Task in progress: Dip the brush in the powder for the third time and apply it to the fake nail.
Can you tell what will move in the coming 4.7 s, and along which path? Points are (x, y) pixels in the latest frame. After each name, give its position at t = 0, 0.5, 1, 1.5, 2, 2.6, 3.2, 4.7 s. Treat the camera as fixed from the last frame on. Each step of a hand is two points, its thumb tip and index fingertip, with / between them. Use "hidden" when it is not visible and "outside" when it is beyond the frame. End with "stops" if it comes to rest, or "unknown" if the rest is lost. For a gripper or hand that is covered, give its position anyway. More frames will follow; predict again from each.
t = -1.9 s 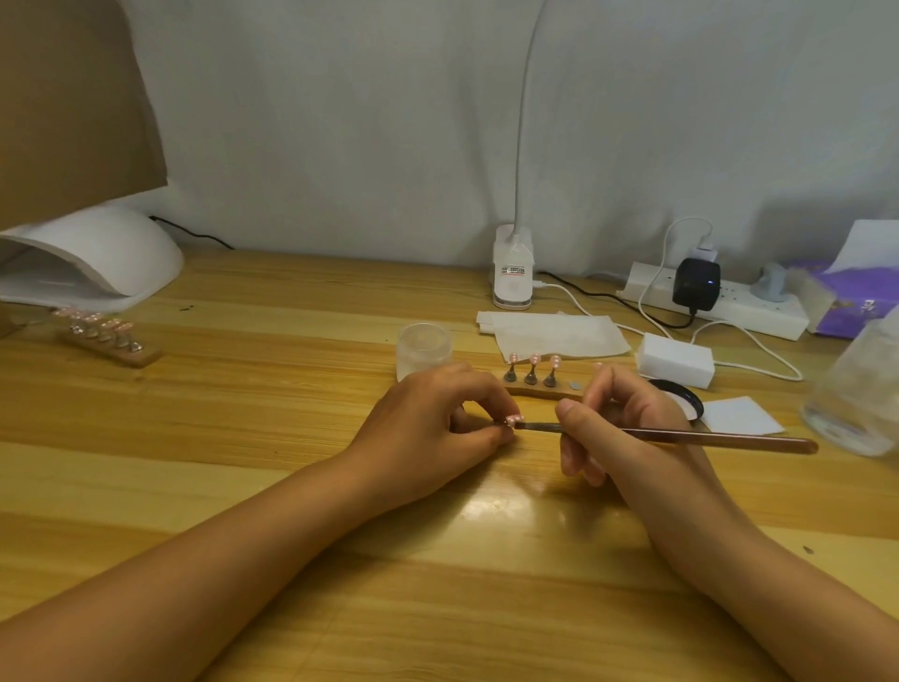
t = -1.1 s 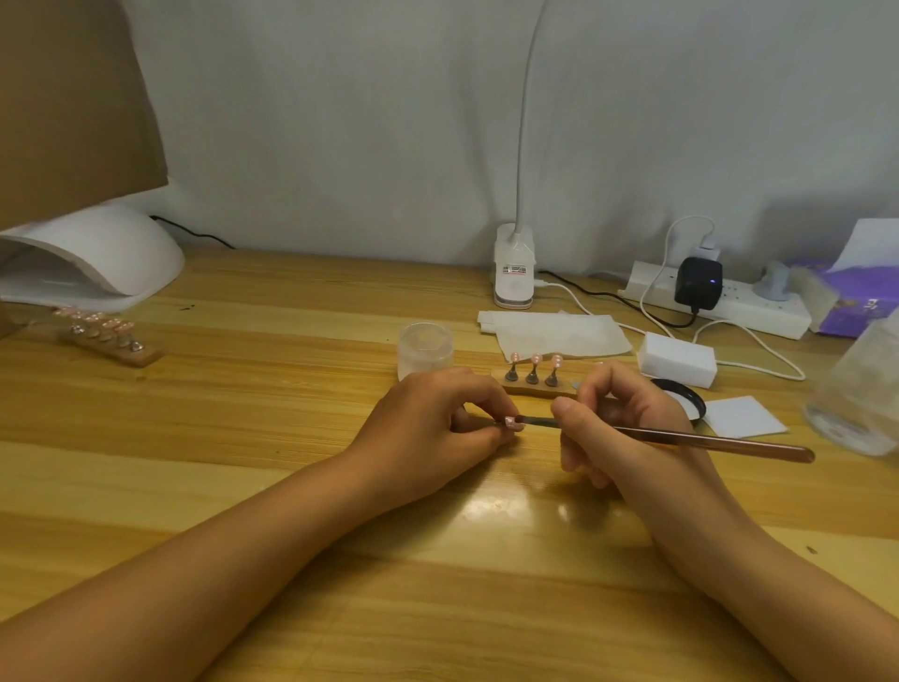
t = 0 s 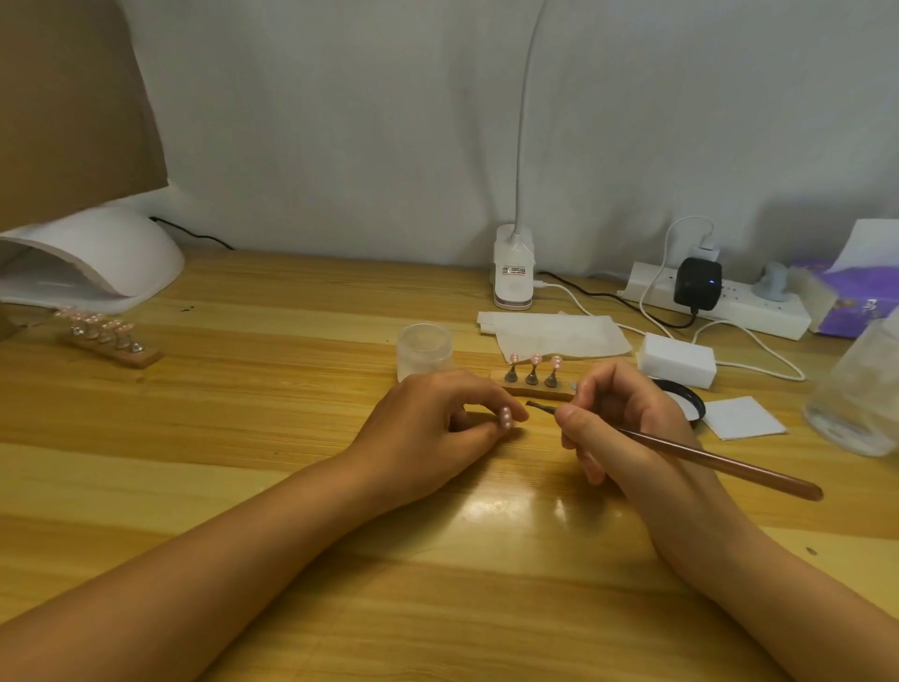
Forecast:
rose-gold nail brush: (674, 449) (649, 457) (661, 449) (666, 456) (662, 458) (671, 456) (658, 443) (667, 450)
left hand: (508, 426)/(529, 415) (511, 433)/(512, 422) stops
right hand: (552, 411)/(566, 411) (531, 425)/(549, 419) (540, 414)/(556, 410) (539, 433)/(557, 427) (537, 435)/(555, 429) (544, 432)/(560, 425) (542, 409)/(560, 420) (545, 406)/(568, 408)

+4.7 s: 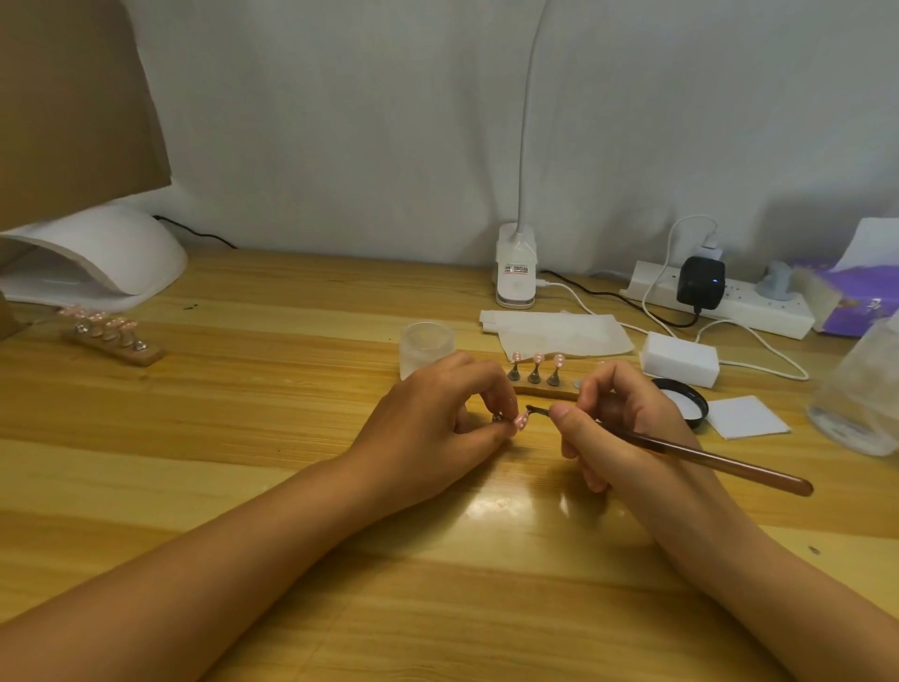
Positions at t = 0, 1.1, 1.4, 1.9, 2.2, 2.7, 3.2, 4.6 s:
rose-gold nail brush: (670, 449) (666, 447) (674, 441) (668, 445) (662, 443) (662, 443) (655, 455) (590, 475)
right hand: (548, 405)/(571, 407) (548, 407)/(564, 414) (549, 404)/(565, 417) (550, 408)/(565, 418) (548, 404)/(556, 414) (544, 407)/(559, 419) (535, 421)/(555, 410) (518, 437)/(527, 385)

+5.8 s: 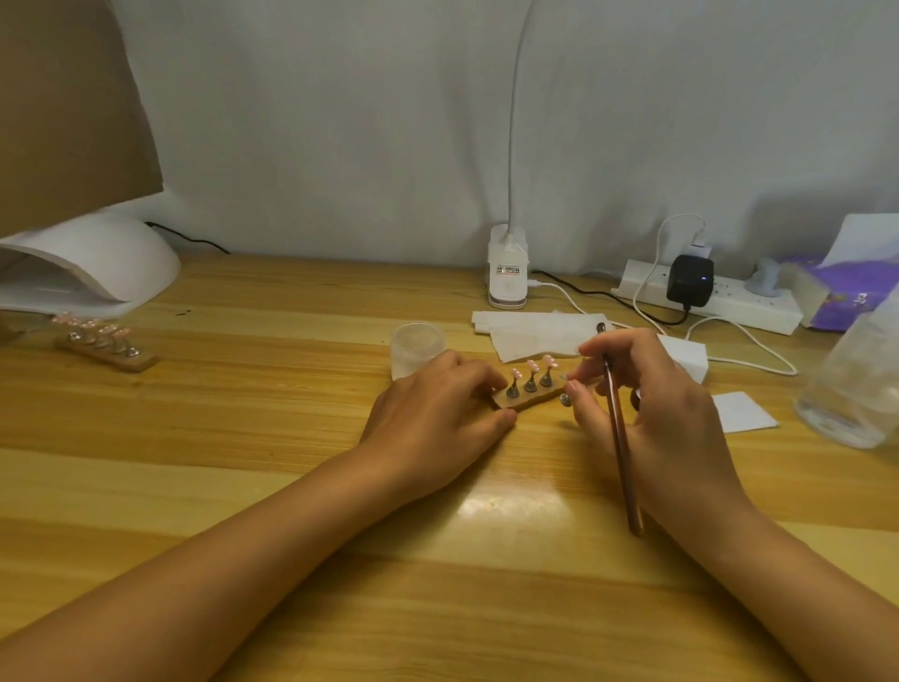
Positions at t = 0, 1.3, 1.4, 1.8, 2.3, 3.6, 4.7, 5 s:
rose-gold nail brush: (620, 429) (612, 421) (612, 422) (607, 417) (606, 429) (588, 434) (552, 478) (693, 435)
pink fake nail on metal peg: (569, 394) (577, 393) (575, 394) (573, 394) (571, 394) (573, 373) stops
pink fake nail on metal peg: hidden (592, 394) (591, 394) (596, 387) (596, 390) (597, 384) (528, 415) (518, 411)
left hand: (520, 411)/(513, 375) (503, 418)/(510, 394) (503, 413)/(511, 393) (499, 409)/(511, 388) (494, 406)/(501, 385) (547, 452)/(555, 412) (522, 426)/(533, 410) (518, 422)/(519, 418)
right hand: (563, 391)/(579, 348) (584, 411)/(577, 348) (584, 407)/(578, 349) (577, 402)/(584, 349) (584, 398)/(598, 362) (582, 414)/(584, 366) (514, 442)/(533, 386) (563, 373)/(551, 400)

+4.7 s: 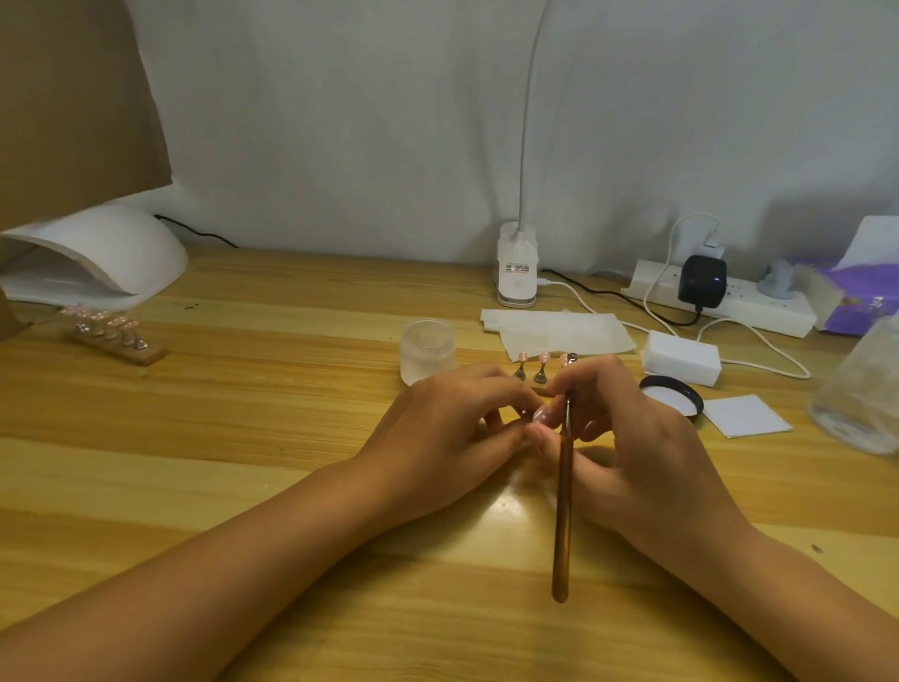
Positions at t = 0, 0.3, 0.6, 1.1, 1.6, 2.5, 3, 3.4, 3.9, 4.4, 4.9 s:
rose-gold nail brush: (565, 478) (711, 437) (687, 430) (666, 435) (683, 432) (671, 427) (684, 423) (667, 433) (673, 433) (665, 447) (668, 447)
left hand: (533, 425)/(544, 410) (528, 422)/(530, 417) (521, 428)/(528, 422) (521, 431)/(528, 423) (522, 431)/(528, 421) (529, 427)/(532, 419) (525, 423)/(535, 413) (524, 417)/(532, 412) stops
right hand: (526, 441)/(546, 385) (578, 372)/(564, 400) (567, 398)/(574, 405) (550, 402)/(564, 412) (558, 412)/(571, 415) (560, 397)/(575, 410) (570, 386)/(584, 400) (555, 399)/(571, 407) (560, 401)/(577, 409) (547, 408)/(568, 408) (545, 419)/(565, 423)

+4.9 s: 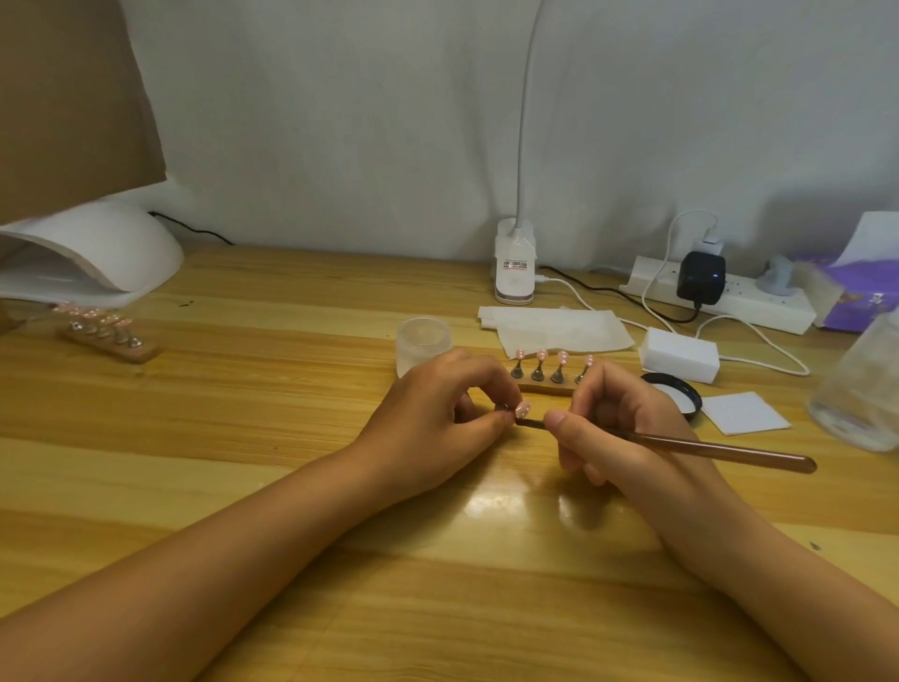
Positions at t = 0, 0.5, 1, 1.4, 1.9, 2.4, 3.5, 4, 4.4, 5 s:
rose-gold nail brush: (666, 444) (664, 439) (684, 432) (672, 437) (673, 440) (665, 455) (674, 446) (667, 456) (689, 428) (672, 429)
right hand: (542, 417)/(563, 421) (548, 405)/(562, 408) (565, 391)/(578, 401) (554, 404)/(569, 411) (555, 392)/(568, 386) (540, 428)/(558, 417) (546, 409)/(563, 398) (540, 434)/(555, 423) (560, 393)/(572, 401) (555, 397)/(566, 406)

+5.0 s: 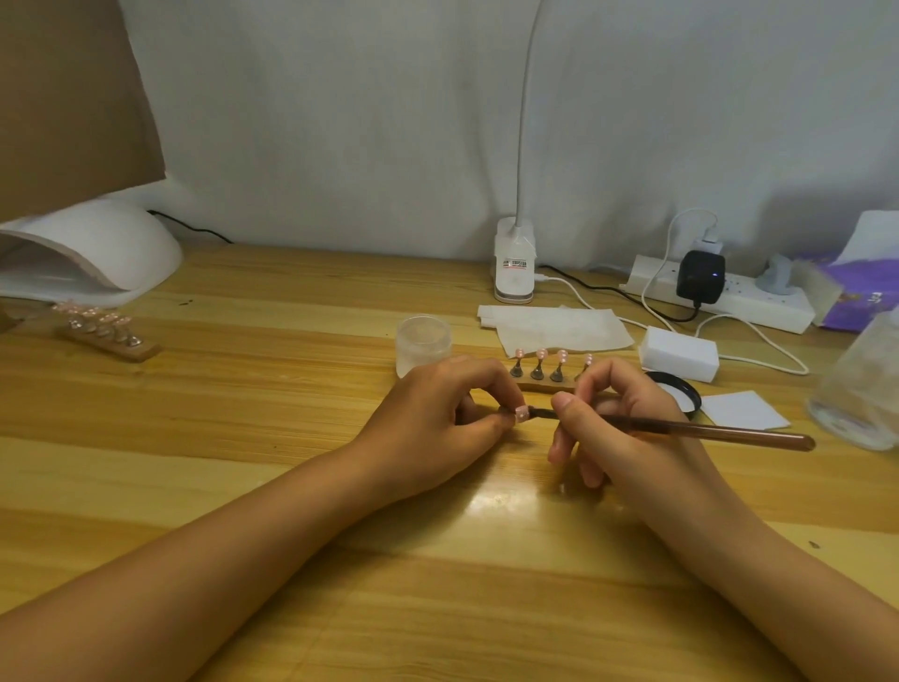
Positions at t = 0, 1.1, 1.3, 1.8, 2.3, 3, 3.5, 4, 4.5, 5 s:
right hand: (554, 396)/(565, 405) (558, 387)/(567, 402) (566, 382)/(573, 399) (554, 389)/(562, 403) (562, 387)/(564, 400) (560, 389)/(569, 403) (549, 397)/(559, 406) (560, 392)/(564, 400) (557, 396)/(570, 405) (554, 401)/(567, 409)

